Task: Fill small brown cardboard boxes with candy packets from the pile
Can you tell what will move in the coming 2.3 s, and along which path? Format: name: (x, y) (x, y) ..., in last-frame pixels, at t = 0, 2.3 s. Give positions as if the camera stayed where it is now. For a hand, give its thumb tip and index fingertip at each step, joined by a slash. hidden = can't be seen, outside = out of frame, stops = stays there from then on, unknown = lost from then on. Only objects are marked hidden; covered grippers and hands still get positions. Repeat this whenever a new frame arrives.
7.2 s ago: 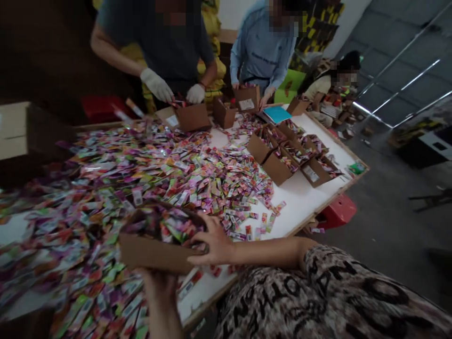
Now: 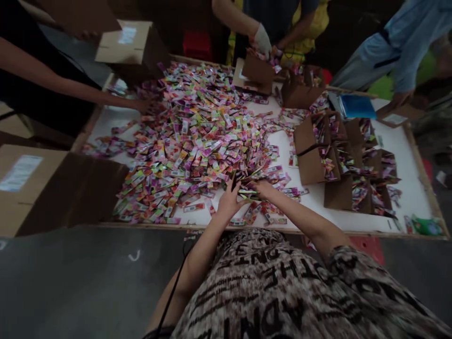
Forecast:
left hand: (245, 201)/(241, 182) (233, 178)/(233, 175)
right hand: (255, 192)/(250, 189) (244, 187)/(236, 182)

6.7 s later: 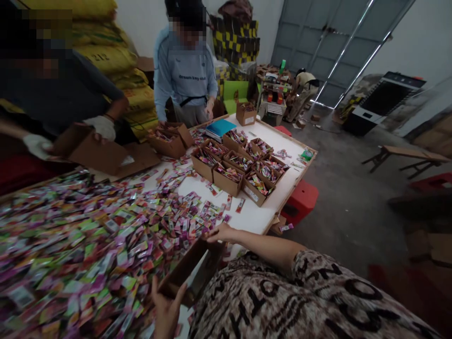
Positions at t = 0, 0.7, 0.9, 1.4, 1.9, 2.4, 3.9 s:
small brown cardboard box with label: (192, 271) (205, 270) (207, 267) (192, 274) (192, 289) (188, 300) (173, 270)
handful of colorful candy packets: hidden hidden hidden hidden (167, 194) (198, 232) hidden
left hand: (187, 283)/(158, 276) (200, 294)/(192, 284) (205, 278)/(202, 275) (206, 283)/(188, 266) (193, 295)/(190, 306) (189, 308)/(182, 320) (181, 285)/(146, 284)
right hand: (206, 245)/(210, 242) (214, 260)/(212, 255) (211, 267)/(206, 270) (201, 236)/(199, 236) (166, 203)/(167, 195) (202, 230)/(198, 230) unknown

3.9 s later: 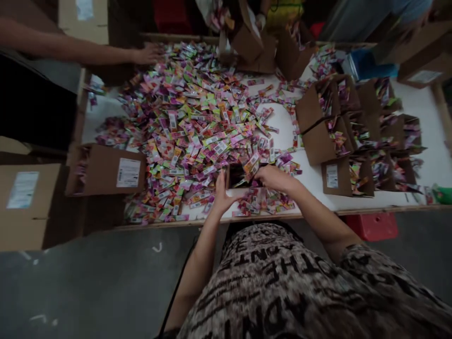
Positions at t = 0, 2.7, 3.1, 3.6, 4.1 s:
small brown cardboard box with label: (244, 179) (250, 190) (245, 197) (249, 197) (255, 190)
left hand: (244, 193)/(225, 171) (233, 193)/(232, 187) (235, 201)/(231, 188) (238, 200)/(229, 183) (230, 192)/(234, 195)

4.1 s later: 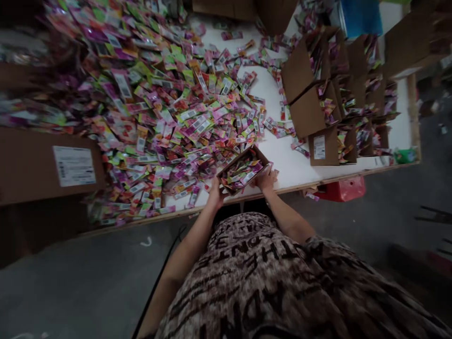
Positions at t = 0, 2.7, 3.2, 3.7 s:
small brown cardboard box with label: (244, 170) (319, 155) stops
labelled brown cardboard box of candy: (46, 165) (77, 154) (116, 178) (271, 158)
left hand: (218, 175)/(222, 178) (25, 186)/(32, 186) (63, 173)/(75, 163) (254, 143)/(262, 147)
right hand: (257, 178)/(267, 169) (88, 192)/(62, 178) (148, 192)/(146, 195) (285, 183)/(278, 180)

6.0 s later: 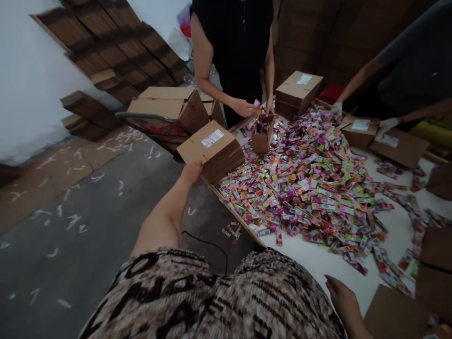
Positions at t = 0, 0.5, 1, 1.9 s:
flattened brown cardboard box with label: (206, 143) (313, 238) (358, 283) (358, 303)
left hand: (204, 168)/(203, 166) (257, 248)/(266, 241) (327, 236)/(314, 222) (326, 274)/(326, 268)
right hand: (329, 283)/(324, 281) (354, 232)/(332, 226) (372, 308)/(370, 297) (352, 305)/(362, 287)

